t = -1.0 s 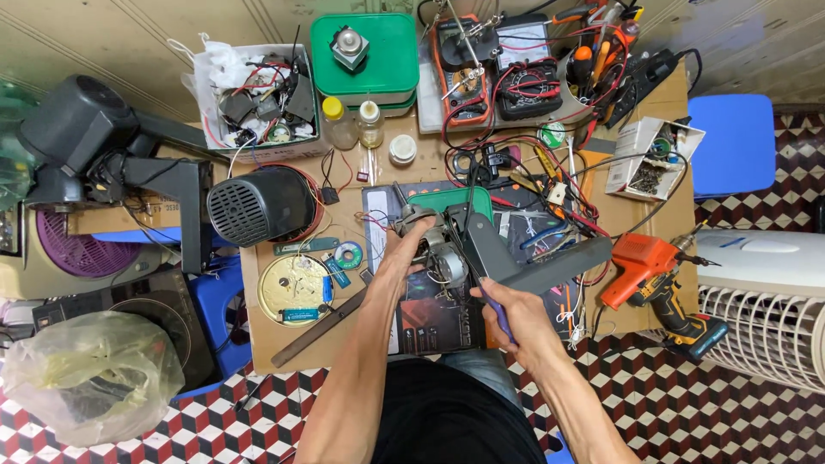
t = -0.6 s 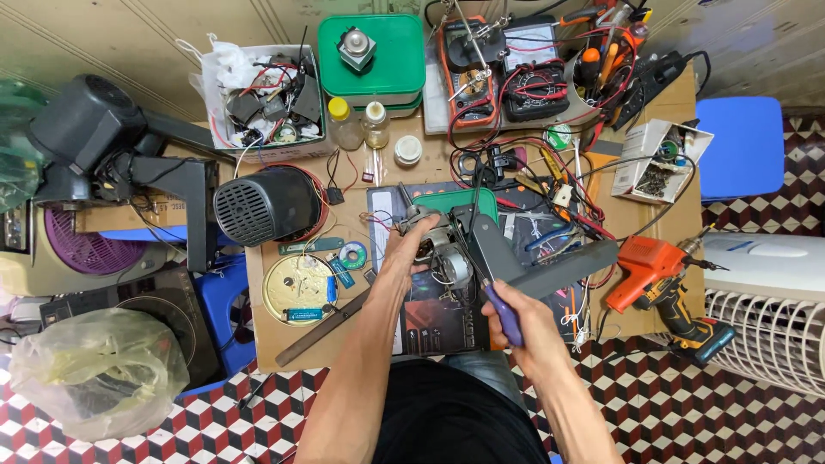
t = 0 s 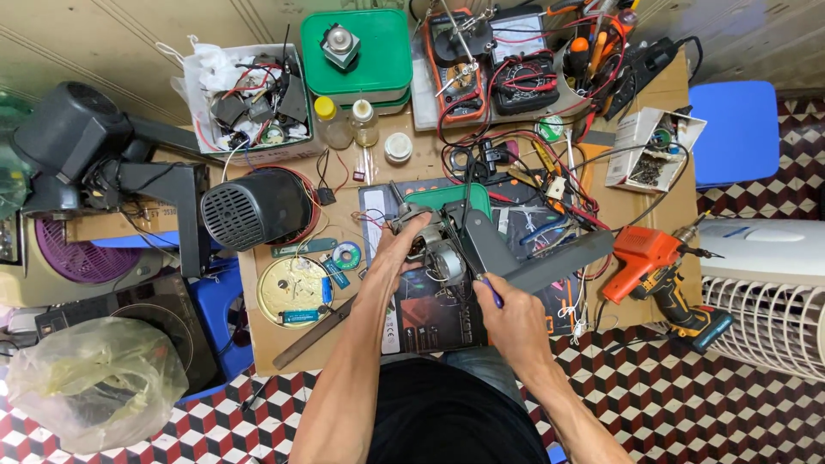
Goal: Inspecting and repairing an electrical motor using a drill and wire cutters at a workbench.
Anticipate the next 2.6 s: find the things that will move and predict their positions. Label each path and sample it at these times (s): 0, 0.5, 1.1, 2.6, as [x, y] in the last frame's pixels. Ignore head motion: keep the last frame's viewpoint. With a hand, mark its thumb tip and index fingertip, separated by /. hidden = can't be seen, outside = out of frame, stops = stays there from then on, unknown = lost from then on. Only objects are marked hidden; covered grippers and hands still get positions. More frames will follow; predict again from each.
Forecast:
right hand: [478, 284]/[479, 276] [492, 273]/[470, 286] [475, 285]/[487, 278] [481, 280]/[491, 278]

